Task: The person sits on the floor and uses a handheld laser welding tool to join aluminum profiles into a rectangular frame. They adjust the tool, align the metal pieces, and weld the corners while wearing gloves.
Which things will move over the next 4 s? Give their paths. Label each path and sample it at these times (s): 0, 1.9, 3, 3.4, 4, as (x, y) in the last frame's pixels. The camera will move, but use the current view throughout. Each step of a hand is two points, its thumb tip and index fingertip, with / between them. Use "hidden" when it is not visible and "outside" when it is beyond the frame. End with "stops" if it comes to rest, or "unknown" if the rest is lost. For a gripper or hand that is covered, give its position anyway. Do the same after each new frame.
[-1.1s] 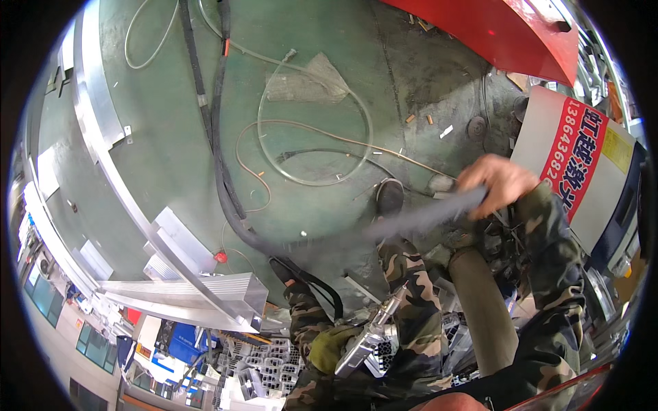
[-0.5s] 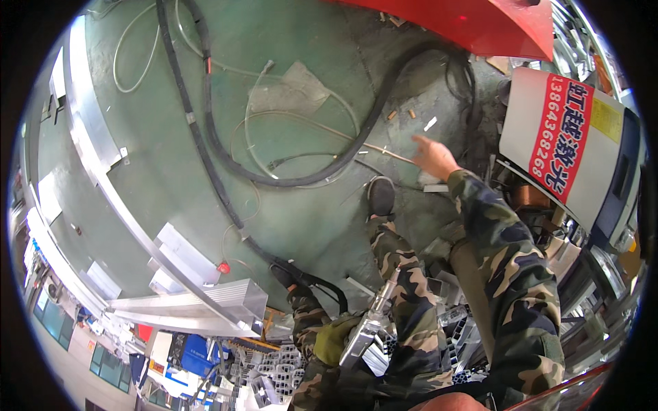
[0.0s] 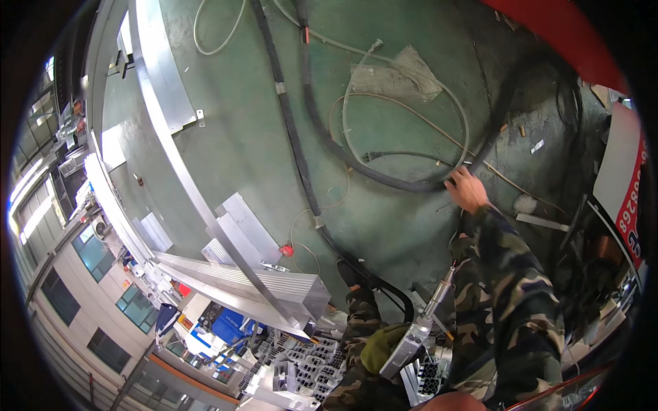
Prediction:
silver handheld laser welding gun: (416, 331) (344, 391) (356, 381) (380, 375) (364, 359)
left hand: (415, 359)/(413, 339) (336, 399)/(341, 393) (337, 378)/(350, 371) (355, 356)/(366, 346) (341, 338)/(347, 328)
right hand: (448, 185)/(452, 177) outside/(353, 410) (343, 383)/(360, 382) (376, 374)/(381, 371) (366, 360)/(368, 353)

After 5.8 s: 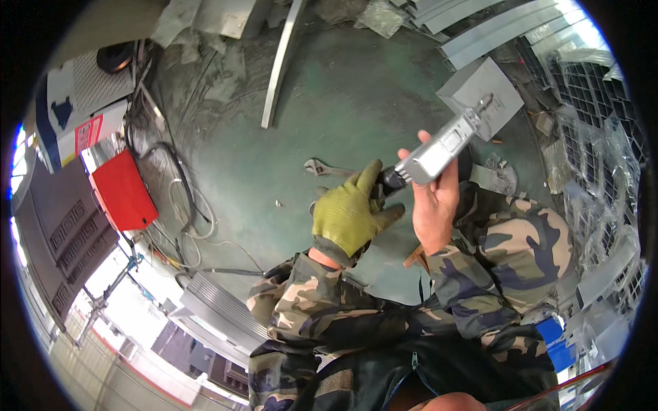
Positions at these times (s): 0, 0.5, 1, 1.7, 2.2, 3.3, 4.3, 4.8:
silver handheld laser welding gun: (444, 146) (233, 191) (216, 230) (236, 255) (327, 302) (392, 307) (393, 307) (398, 303)
adjustable wrench: (334, 171) (334, 171) (334, 171) (337, 203) (397, 340) (458, 347) (460, 337) (463, 342)
left hand: (392, 208)/(373, 165) (265, 230)/(257, 217) (247, 252)/(235, 248) (264, 279)/(250, 266) (337, 313)/(316, 311) (383, 316)/(368, 319) (387, 315)/(371, 315) (391, 312)/(373, 313)
right hand: (414, 168)/(434, 136) (278, 244)/(258, 218) (368, 168)/(363, 156) (339, 231)/(350, 223) (386, 364)/(395, 348) (452, 360)/(464, 360) (459, 347)/(469, 351) (459, 352)/(472, 355)

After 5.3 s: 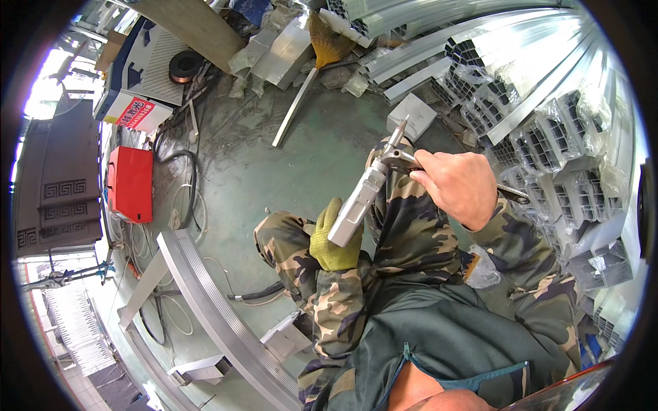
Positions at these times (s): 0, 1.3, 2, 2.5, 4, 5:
silver handheld laser welding gun: (364, 192) (373, 186) (373, 185) (381, 195) (408, 219) (404, 217)
adjustable wrench: (413, 162) (451, 166) (441, 171) (422, 176) (436, 196) (426, 189)
left hand: (357, 215)/(338, 202) (366, 206)/(346, 198) (365, 206)/(346, 197) (369, 216)/(349, 196) (375, 230)/(371, 211) (378, 230)/(371, 211)
right hand: (417, 175)/(427, 165) (413, 169)/(435, 159) (415, 170)/(427, 165) (430, 189)/(431, 174) (440, 196)/(439, 187) (412, 189)/(413, 181)

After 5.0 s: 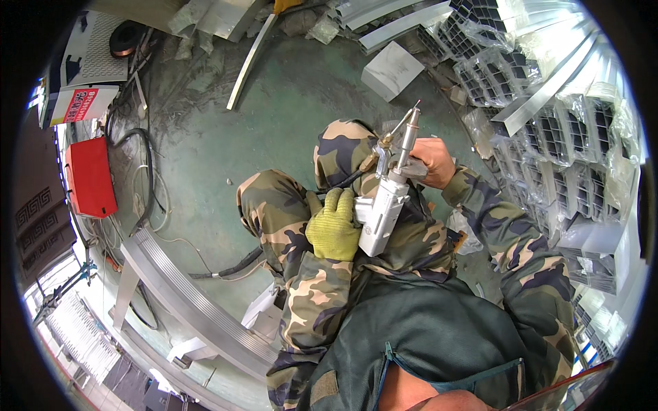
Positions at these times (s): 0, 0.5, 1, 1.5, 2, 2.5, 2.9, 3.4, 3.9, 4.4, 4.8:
silver handheld laser welding gun: (389, 198) (393, 194) (396, 193) (391, 195) (387, 195) (383, 196) (382, 194) (380, 199) (380, 198) (377, 199) (366, 180)
adjustable wrench: (417, 167) (434, 152) (441, 166) (436, 170) (429, 152) (411, 147) hidden hidden hidden hidden hidden
left hand: (358, 213)/(349, 191) (355, 208)/(351, 186) (357, 208)/(353, 185) (362, 211)/(351, 189) (356, 212)/(348, 188) (356, 212)/(348, 188) (358, 211)/(345, 189) (356, 212)/(346, 189) (355, 212)/(346, 188) (355, 211)/(344, 189) (345, 204)/(336, 182)
right hand: (400, 165)/(402, 157) (425, 155)/(425, 148) (446, 179)/(450, 171) (437, 180)/(436, 171) (424, 160)/(422, 152) (404, 146)/(408, 131) (406, 174)/(401, 166) (386, 174)/(390, 171) (389, 174)/(390, 173) (389, 173)/(386, 169) (406, 140)/(392, 139)

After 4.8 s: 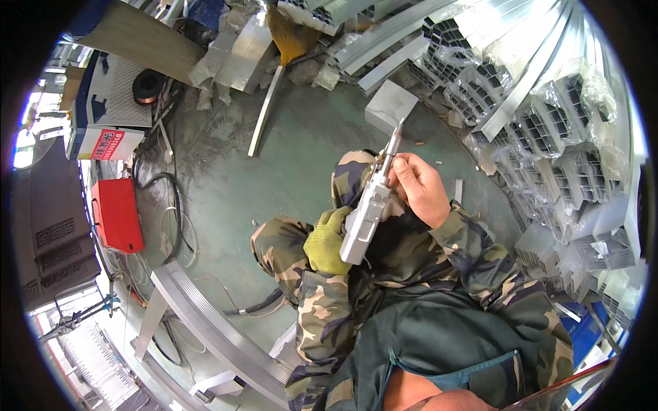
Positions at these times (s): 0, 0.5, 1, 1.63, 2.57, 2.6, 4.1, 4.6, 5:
silver handheld laser welding gun: (372, 206) (356, 133) (358, 137) (357, 153) stops
left hand: (356, 228)/(346, 209) (355, 160)/(339, 152) (353, 153)/(341, 153) (349, 164)/(340, 159) (349, 166)/(342, 159) (348, 166)/(342, 159) (349, 166)/(342, 159) (349, 165)/(342, 159) (344, 169)/(339, 158)
right hand: (397, 163)/(388, 166) (393, 126)/(391, 133) (386, 132)/(382, 137) (376, 120)/(372, 130) stops

